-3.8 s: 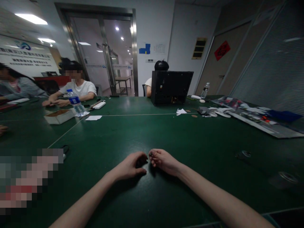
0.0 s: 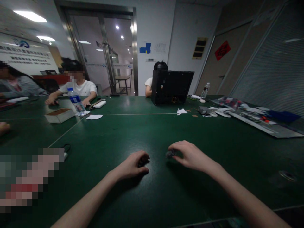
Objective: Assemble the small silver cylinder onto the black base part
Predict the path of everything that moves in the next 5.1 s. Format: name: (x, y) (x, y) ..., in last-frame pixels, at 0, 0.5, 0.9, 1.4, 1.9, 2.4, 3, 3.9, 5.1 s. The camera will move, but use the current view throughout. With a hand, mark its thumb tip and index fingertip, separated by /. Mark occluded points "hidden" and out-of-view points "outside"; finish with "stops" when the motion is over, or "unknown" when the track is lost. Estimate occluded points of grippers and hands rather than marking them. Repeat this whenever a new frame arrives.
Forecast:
small silver cylinder with spoked end: (171, 154) (148, 161) (149, 160) (149, 160) (149, 159) (150, 159) (148, 159) (149, 159) (148, 156)
left hand: (149, 171)/(150, 160) (147, 168)/(148, 162) (146, 167)/(147, 161) (148, 169)/(146, 162) (146, 168)/(146, 161) (147, 168)/(147, 158) (147, 163)/(147, 159) (148, 156)/(148, 160) (147, 159)/(149, 157)
right hand: (174, 157)/(169, 152) (150, 167)/(146, 159) (150, 167)/(145, 159) (150, 167)/(146, 160) (151, 166)/(145, 157) (150, 166)/(149, 157) (150, 165)/(148, 158) (149, 158)/(145, 152) (147, 164)/(147, 151)

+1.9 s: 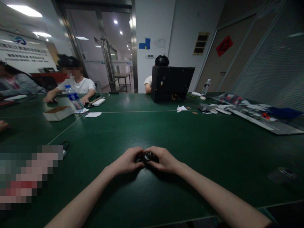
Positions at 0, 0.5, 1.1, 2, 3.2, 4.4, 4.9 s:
left hand: (145, 165)/(145, 158) (146, 165)/(146, 155) (147, 161)/(146, 156) (147, 153)/(147, 157) (146, 157)/(148, 154) (146, 161)/(147, 154) (146, 161)/(147, 154)
right hand: (150, 163)/(144, 155) (149, 164)/(149, 155) (149, 163)/(147, 155) (148, 155)/(145, 149) (146, 162)/(146, 149) (149, 160)/(147, 155) (150, 159)/(148, 153)

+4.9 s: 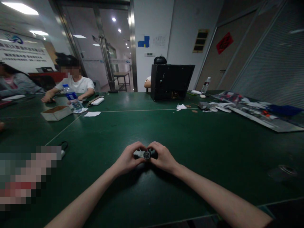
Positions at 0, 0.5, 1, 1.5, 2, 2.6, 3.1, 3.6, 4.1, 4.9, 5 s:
left hand: (146, 160)/(146, 153) (145, 159)/(146, 153) (146, 154)/(146, 150) (143, 149)/(147, 146) (147, 158)/(148, 146) (146, 160)/(148, 145) (145, 158)/(151, 145) (146, 160)/(146, 153) stops
right hand: (150, 158)/(148, 152) (148, 160)/(147, 154) (145, 160)/(148, 158) (146, 155)/(148, 159) (147, 149)/(149, 158) (146, 154)/(146, 156) (146, 158)/(147, 155) (147, 160)/(151, 156) (148, 162)/(148, 155) (151, 158)/(147, 150) (150, 157)/(147, 153)

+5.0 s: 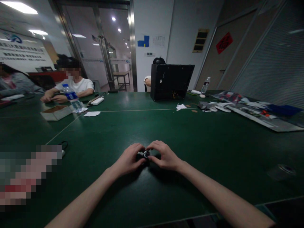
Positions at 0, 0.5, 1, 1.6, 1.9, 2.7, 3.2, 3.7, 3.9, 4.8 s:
small silver cylinder with spoked end: (147, 154) (147, 155) (147, 155) (151, 150) (195, 139) (249, 152) (250, 153) stops
tiny silver metal piece: hidden hidden (153, 156) (153, 156) (153, 156) (153, 156) (153, 156) hidden hidden (147, 148)
right hand: (150, 157)/(147, 153) (155, 153)/(152, 153) (155, 159)/(152, 154) (149, 154)/(149, 148) (196, 142)/(194, 136) (254, 153)/(250, 150) (213, 146)/(210, 136) (153, 158)/(150, 156) (149, 156)/(148, 156) (149, 147)/(147, 147)

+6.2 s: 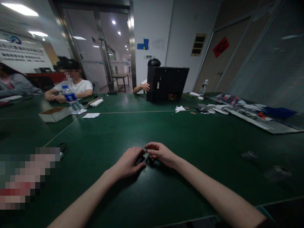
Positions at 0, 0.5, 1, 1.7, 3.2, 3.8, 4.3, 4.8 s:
larger silver cylinder sleeve: (278, 174) (278, 174) (278, 174) (278, 174) (278, 174) (278, 174) (278, 174) (228, 154)
right hand: (147, 153)/(145, 149) (147, 152)/(144, 150) (148, 158)/(145, 149) (148, 153)/(144, 151) (228, 145)/(224, 142) (258, 153)/(256, 152) (260, 158)/(266, 155) (232, 155)/(227, 149)

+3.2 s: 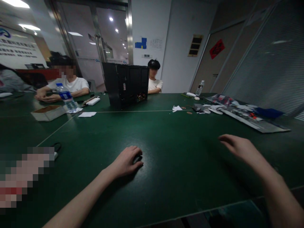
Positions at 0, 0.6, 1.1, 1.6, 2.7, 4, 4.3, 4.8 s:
black base part: (137, 158) (138, 158) (138, 159) (137, 159) (137, 157) (139, 156) (138, 152) (137, 156)
larger silver cylinder sleeve: (266, 170) (266, 170) (266, 170) (221, 152) (143, 155) (146, 150) (147, 149) (145, 155)
left hand: (143, 163)/(143, 157) (143, 163)/(142, 156) (143, 163)/(142, 157) (143, 163)/(142, 157) (144, 163)/(144, 154) (141, 148)/(141, 158) (143, 157)/(143, 144) (140, 159)/(146, 150)
right hand: (222, 143)/(218, 141) (249, 151)/(247, 150) (251, 156)/(256, 153) (225, 154)/(221, 148) (144, 158)/(143, 151) (143, 159)/(143, 147) (145, 152)/(144, 148) (143, 157)/(141, 152)

